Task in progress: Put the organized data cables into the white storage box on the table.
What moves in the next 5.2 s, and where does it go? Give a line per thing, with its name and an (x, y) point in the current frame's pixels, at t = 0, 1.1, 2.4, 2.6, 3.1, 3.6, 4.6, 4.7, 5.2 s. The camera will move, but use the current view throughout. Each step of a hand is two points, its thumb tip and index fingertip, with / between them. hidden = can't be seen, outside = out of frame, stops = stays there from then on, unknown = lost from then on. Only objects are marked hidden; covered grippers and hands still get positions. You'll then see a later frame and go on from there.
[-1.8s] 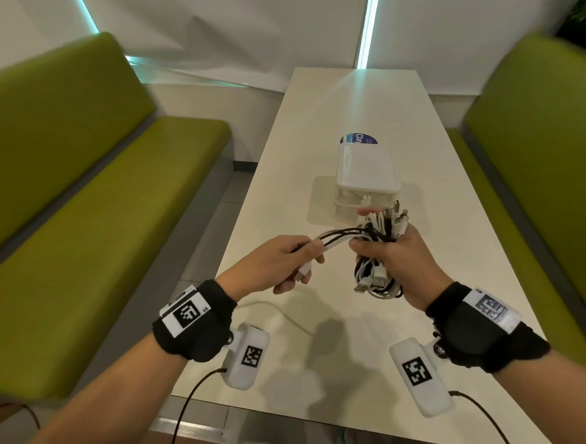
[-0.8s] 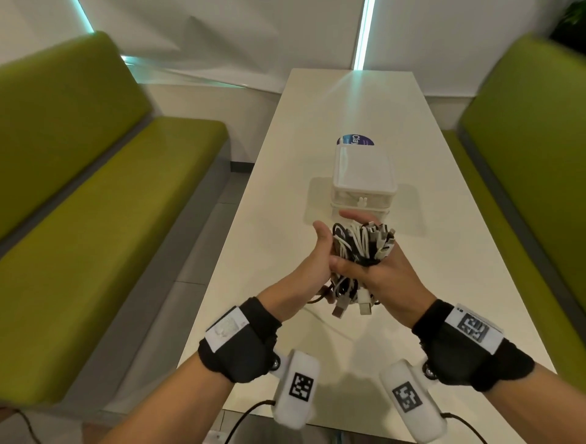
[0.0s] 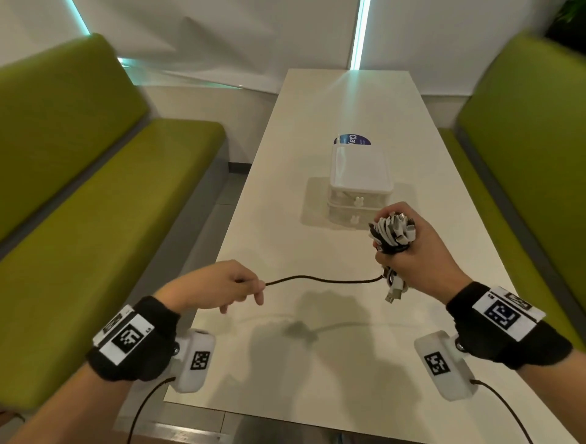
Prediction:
bundle of black and white data cables: (392, 245) (377, 257) (390, 226) (388, 243) (400, 361) (373, 373) (359, 344) (359, 339) (339, 320)
white storage box with drawers: (360, 181) (360, 181) (362, 181) (360, 194) (359, 281) (360, 289) (355, 264) (355, 263) (353, 256)
left hand: (268, 280)/(263, 305) (348, 257)/(347, 232) (355, 210)/(341, 184) (346, 222)/(337, 193) (335, 326)/(316, 269) (326, 332)/(313, 277) (327, 349)/(323, 302) (325, 350)/(326, 305) (329, 352)/(328, 305)
right hand: (378, 257)/(375, 225) (358, 254)/(365, 233) (377, 223)/(382, 215) (375, 241)/(378, 232) (378, 356)/(391, 332) (364, 383)/(361, 294) (351, 340)/(353, 322) (351, 333)/(355, 323) (344, 326)/(352, 313)

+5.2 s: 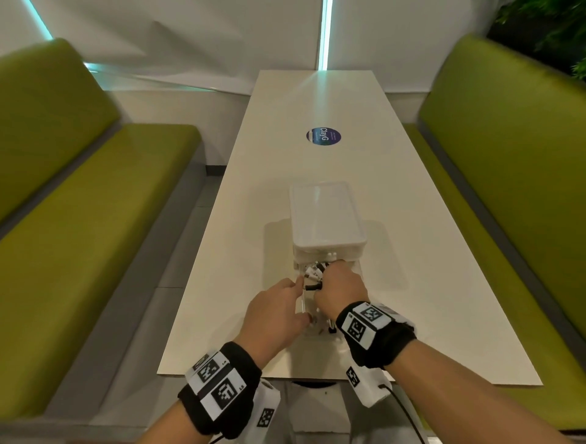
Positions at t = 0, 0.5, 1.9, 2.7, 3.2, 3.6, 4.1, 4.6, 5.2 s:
bundle of black and white data cables: (318, 286) (322, 284) (328, 284) (337, 308) (339, 309) (341, 300) (332, 279) (326, 272) (327, 272)
left hand: (310, 312)/(307, 272) (312, 294)/(321, 267) (317, 290)/(313, 254) (329, 312)/(340, 258) (331, 311)/(339, 261) (345, 316)/(337, 268) (337, 309)/(330, 254) (327, 293)/(328, 254) (335, 304)/(323, 250)
right hand: (323, 290)/(329, 279) (321, 289)/(336, 273) (329, 286)/(345, 265) (325, 288)/(328, 265) (320, 296)/(337, 269) (332, 300)/(336, 265) (335, 300)/(339, 261) (333, 295)/(332, 261) (331, 288)/(331, 263)

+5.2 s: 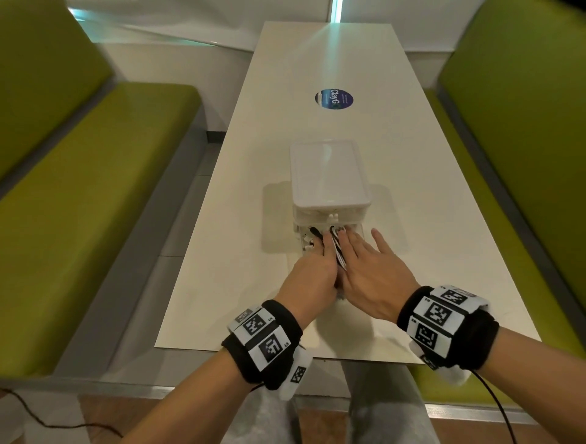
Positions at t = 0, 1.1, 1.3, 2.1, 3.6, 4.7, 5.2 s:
bundle of black and white data cables: (334, 249) (336, 257) (333, 253) (328, 243) (325, 239) (318, 227) (317, 228)
white storage box with drawers: (330, 186) (330, 186) (330, 186) (336, 176) (329, 172) stops
left hand: (341, 282)/(331, 225) (337, 275)/(335, 227) (331, 307)/(334, 233) (321, 242)/(330, 183) (317, 224)/(326, 187) (294, 210)/(325, 187) (296, 212)/(327, 188)
right hand: (338, 266)/(339, 239) (343, 303)/(347, 238) (351, 310)/(355, 248) (340, 274)/(344, 219) (354, 268)/(327, 228) (333, 252)/(325, 240) (326, 251)/(314, 223)

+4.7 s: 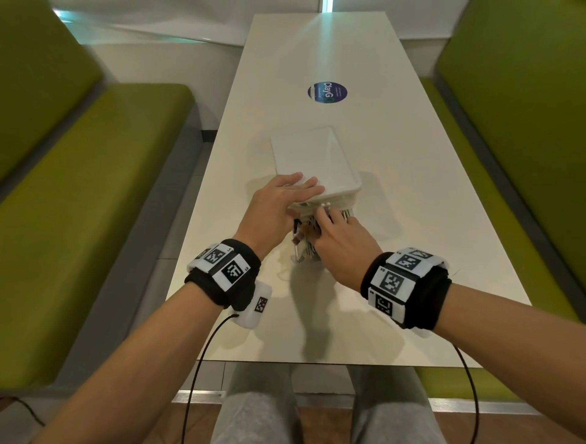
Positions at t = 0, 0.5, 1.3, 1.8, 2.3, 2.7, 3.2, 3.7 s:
bundle of black and white data cables: (313, 227) (312, 229) (317, 235) (322, 230) (325, 221) (323, 221) (324, 219) hidden
left hand: (287, 211)/(318, 186) (289, 213)/(320, 187) (287, 211)/(319, 188) (312, 234)/(322, 181) (310, 235)/(322, 184) (314, 222)/(323, 185) (315, 226)/(322, 186) (293, 214)/(321, 186)
right hand: (328, 253)/(321, 240) (321, 253)/(308, 224) (345, 263)/(329, 226) (333, 265)/(328, 178) (340, 242)/(333, 188) (329, 224)/(329, 187) (336, 234)/(331, 183) (350, 224)/(333, 185)

